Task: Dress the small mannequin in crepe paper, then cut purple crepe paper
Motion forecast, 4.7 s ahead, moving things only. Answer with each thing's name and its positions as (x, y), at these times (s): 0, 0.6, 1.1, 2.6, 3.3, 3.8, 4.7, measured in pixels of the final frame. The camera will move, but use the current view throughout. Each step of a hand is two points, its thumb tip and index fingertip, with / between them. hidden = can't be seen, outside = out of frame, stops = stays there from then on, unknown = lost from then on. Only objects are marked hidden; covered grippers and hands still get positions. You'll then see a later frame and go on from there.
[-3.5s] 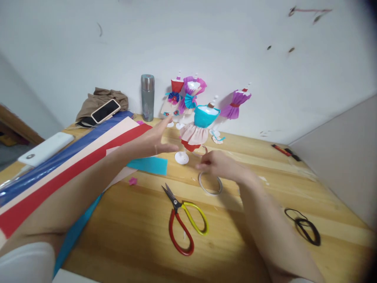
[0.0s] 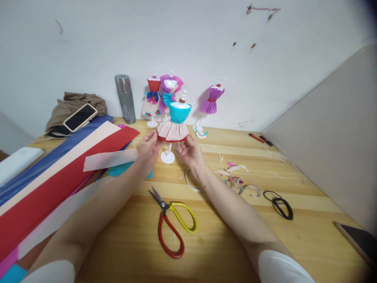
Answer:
red crepe paper sheet: (62, 182) (62, 182) (62, 182) (62, 182) (62, 182) (34, 203) (24, 211)
cream crepe paper sheet: (62, 163) (62, 163) (62, 163) (62, 163) (62, 163) (35, 185) (29, 188)
left hand: (158, 133)/(155, 132) (157, 129)/(163, 130) (158, 133)/(158, 128) (182, 132)/(179, 123) (158, 145)/(160, 138) (118, 153)/(117, 151) (110, 145)/(106, 145)
right hand: (184, 137)/(188, 135) (184, 135)/(185, 136) (184, 137)/(188, 135) (182, 131)/(182, 139) (188, 132)/(183, 144) (167, 173)/(173, 179) (159, 190)/(157, 196)

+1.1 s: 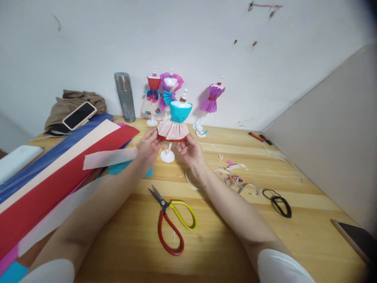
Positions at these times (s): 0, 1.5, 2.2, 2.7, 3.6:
red crepe paper sheet: (62, 181) (62, 181) (62, 181) (34, 202) (23, 209)
cream crepe paper sheet: (62, 160) (62, 160) (62, 160) (34, 183) (28, 186)
left hand: (158, 131)/(158, 126) (182, 130)/(179, 121) (158, 143)/(160, 136) (117, 152)/(117, 149) (110, 144)/(106, 143)
right hand: (184, 136)/(188, 134) (182, 129)/(183, 137) (188, 131)/(183, 142) (167, 171)/(173, 177) (159, 189)/(157, 194)

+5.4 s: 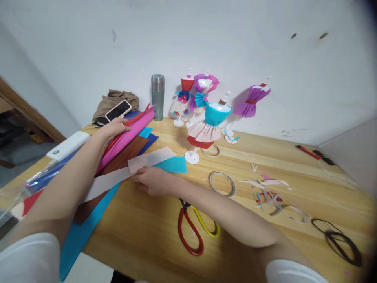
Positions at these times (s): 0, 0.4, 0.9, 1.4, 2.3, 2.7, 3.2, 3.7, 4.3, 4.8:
bright pink crepe paper sheet: (121, 143) (123, 143) (138, 158) (134, 162) (131, 145) (129, 130) (126, 93) (136, 126) (115, 150) (116, 157)
red crepe paper sheet: (109, 143) (112, 144) (90, 174) (68, 187) (121, 157) (121, 157) (121, 157) (121, 157) hidden hidden
cream crepe paper sheet: (18, 210) (20, 209) (87, 167) (124, 155) (142, 137) stops
short pale pink paper strip: (150, 159) (152, 158) (146, 165) (146, 165) (152, 159) (154, 149) (156, 147) (153, 150) (150, 153) (162, 147)
long pale pink paper strip: (108, 182) (108, 182) (108, 182) (108, 182) (108, 182) (114, 166) (111, 188) (119, 189) (117, 201) (120, 200)
left hand: (132, 130)/(133, 128) (136, 131)/(136, 129) (146, 142)/(148, 143) (139, 131)/(137, 131) (135, 134)/(133, 138) (129, 114)/(128, 119) (115, 47)/(117, 47) (136, 111)/(139, 109) (140, 151)/(138, 142) (134, 145)/(134, 140)

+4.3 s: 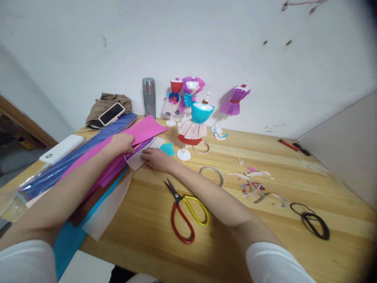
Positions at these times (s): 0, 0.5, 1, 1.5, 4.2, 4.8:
purple crepe paper sheet: (117, 167) (117, 167) (117, 167) (119, 160) (242, 243) (207, 233)
bright pink crepe paper sheet: (109, 151) (110, 158) (108, 157) (105, 158) stops
short pale pink paper strip: (144, 153) (155, 146) (155, 146) (155, 146) (154, 150) (152, 153)
long pale pink paper strip: (112, 200) (115, 199) (124, 199) (138, 157) (142, 165) (143, 161)
left hand: (134, 151)/(132, 143) (128, 146)/(128, 141) (126, 144)/(126, 139) (126, 142)/(126, 138) (155, 158)/(151, 154) (142, 150)/(140, 147)
right hand: (146, 163)/(141, 159) (141, 162)/(133, 158) (136, 167)/(136, 168) (153, 148)/(145, 146) (240, 205)/(259, 215) (203, 193)/(201, 196)

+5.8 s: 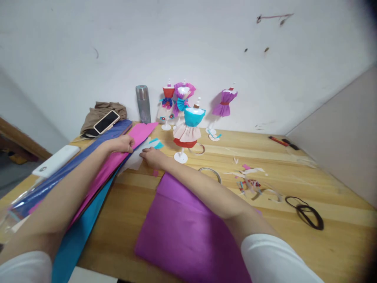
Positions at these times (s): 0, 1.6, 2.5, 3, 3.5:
purple crepe paper sheet: (191, 232) (205, 234) (190, 179) (174, 152) (171, 157)
bright pink crepe paper sheet: (106, 167) (80, 194) stops
short pale pink paper strip: (138, 155) (143, 165) stops
left hand: (130, 152)/(129, 149) (168, 179)/(159, 179) (156, 125)/(151, 119) unknown
right hand: (146, 158)/(142, 158) (200, 180)/(193, 178) (214, 176)/(220, 177) (202, 148)/(207, 152) (157, 123)/(137, 121)

